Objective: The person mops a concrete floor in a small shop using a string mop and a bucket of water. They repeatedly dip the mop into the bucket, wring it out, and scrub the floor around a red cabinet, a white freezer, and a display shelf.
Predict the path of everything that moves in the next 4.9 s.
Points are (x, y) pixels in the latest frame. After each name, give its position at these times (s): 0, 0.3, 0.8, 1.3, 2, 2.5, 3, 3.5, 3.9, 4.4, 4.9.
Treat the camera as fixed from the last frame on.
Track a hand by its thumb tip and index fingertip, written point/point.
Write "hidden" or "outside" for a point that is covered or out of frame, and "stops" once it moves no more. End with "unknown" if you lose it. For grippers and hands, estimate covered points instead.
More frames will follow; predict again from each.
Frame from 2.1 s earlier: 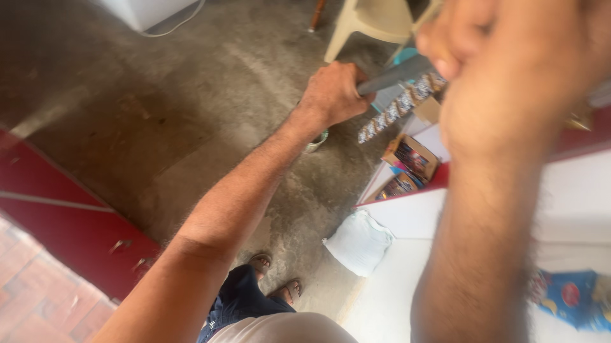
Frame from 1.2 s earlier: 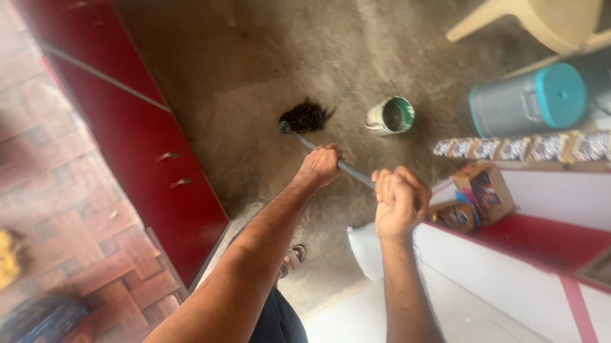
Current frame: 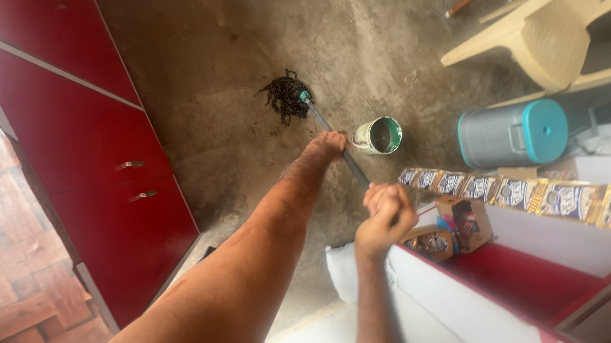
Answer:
string mop with grey handle: (344, 154) (331, 132) (240, 191) (342, 265) (307, 263) outside outside outside outside (209, 337) outside
left hand: (341, 154)/(342, 149) (347, 160)/(347, 158) (243, 184)/(244, 177) (336, 248)/(342, 240) (300, 242)/(296, 238) (356, 323)/(354, 319) (295, 337)/(292, 332) outside (271, 316)/(269, 307) (225, 303)/(221, 290) outside
right hand: (392, 188)/(380, 210) (373, 194)/(364, 207) (299, 222)/(297, 240) outside outside outside outside outside outside outside outside

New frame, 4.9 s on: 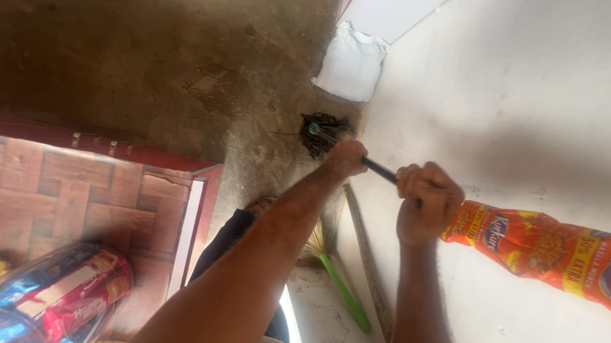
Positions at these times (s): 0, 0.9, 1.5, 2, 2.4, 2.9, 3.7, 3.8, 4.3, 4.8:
string mop with grey handle: (366, 161) (308, 150) (311, 201) (381, 220) (360, 202) (356, 199) (302, 218) (283, 216) (304, 212) (337, 228)
left hand: (361, 166)/(356, 166) (313, 150)/(298, 148) (312, 194)/(306, 197) (380, 212)/(375, 208) (354, 194)/(347, 193) (356, 192)/(349, 188) (300, 205)/(296, 198) (284, 206)/(275, 199) (311, 197)/(309, 193) (367, 232)/(361, 234)
right hand: (424, 185)/(420, 198) (396, 138)/(391, 155) (398, 225)/(390, 238) (432, 273)/(415, 280) (450, 252)/(436, 263) (427, 243)/(419, 259) (377, 259)/(362, 270) (347, 249)/(336, 260) (358, 250)/(345, 271) (365, 276)/(363, 280)

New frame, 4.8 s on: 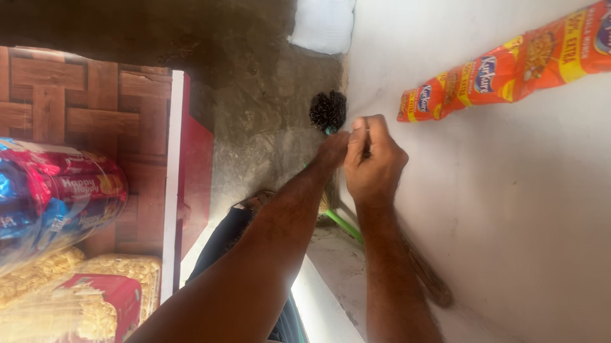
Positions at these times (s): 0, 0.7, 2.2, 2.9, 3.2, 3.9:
string mop with grey handle: (330, 130) (349, 189) (373, 235) (377, 228) (377, 233) (302, 207)
left hand: (364, 149)/(359, 155) (356, 179)/(349, 185) (382, 237)/(371, 241) (390, 228)/(377, 234) (387, 231)/(378, 235) (310, 196)/(298, 200)
right hand: (360, 119)/(359, 130) (407, 162)/(405, 176) (429, 206)/(414, 231) (436, 191)/(419, 222) (445, 201)/(428, 234) (388, 219)/(371, 242)

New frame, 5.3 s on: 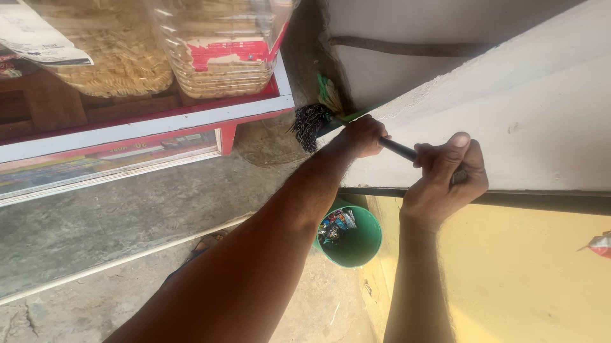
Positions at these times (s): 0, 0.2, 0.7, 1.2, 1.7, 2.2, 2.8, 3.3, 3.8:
string mop with grey handle: (384, 142) (386, 146) (330, 124) (356, 112) (363, 124) (303, 178) (184, 334) outside outside
left hand: (392, 137)/(383, 143) (382, 145)/(380, 148) (326, 126)/(322, 125) (346, 115)/(343, 116) (363, 133)/(363, 137) (323, 175)/(318, 178) (234, 277)/(220, 275) outside outside
right hand: (469, 137)/(436, 163) (500, 156)/(454, 181) (445, 126)/(420, 157) (436, 114)/(408, 140) (453, 99)/(422, 149) (414, 144)/(401, 202) outside outside unknown

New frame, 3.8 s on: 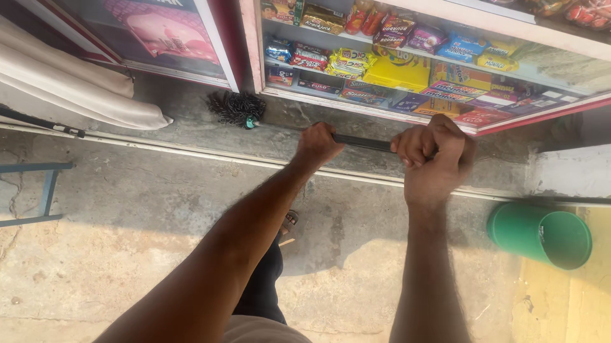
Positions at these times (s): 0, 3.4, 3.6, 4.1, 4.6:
string mop with grey handle: (339, 139) outside outside outside (93, 32)
white cloth curtain: (65, 81) hidden outside stops
right hand: (442, 130)/(437, 153) outside outside outside outside

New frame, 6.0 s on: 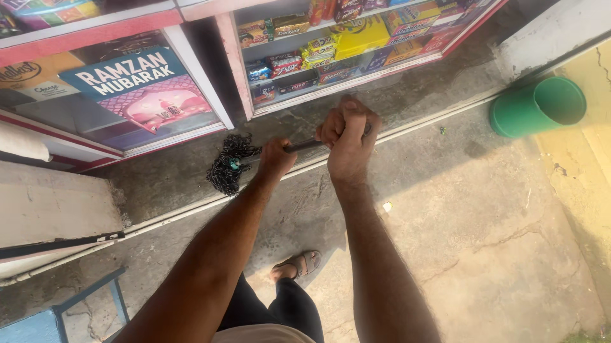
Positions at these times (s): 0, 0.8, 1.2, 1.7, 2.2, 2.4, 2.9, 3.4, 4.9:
string mop with grey handle: (291, 149) (444, 88) (520, 33) (494, 49) outside outside outside outside outside
left hand: (293, 150)/(294, 154) (420, 105)/(418, 107) (490, 65)/(488, 68) (453, 81)/(450, 83) (580, 63)/(576, 66) (597, 59)/(589, 63) (604, 30)/(602, 33) (569, 6)/(568, 8) outside
right hand: (353, 101)/(351, 130) (584, 35)/(570, 58) outside outside outside outside outside outside outside

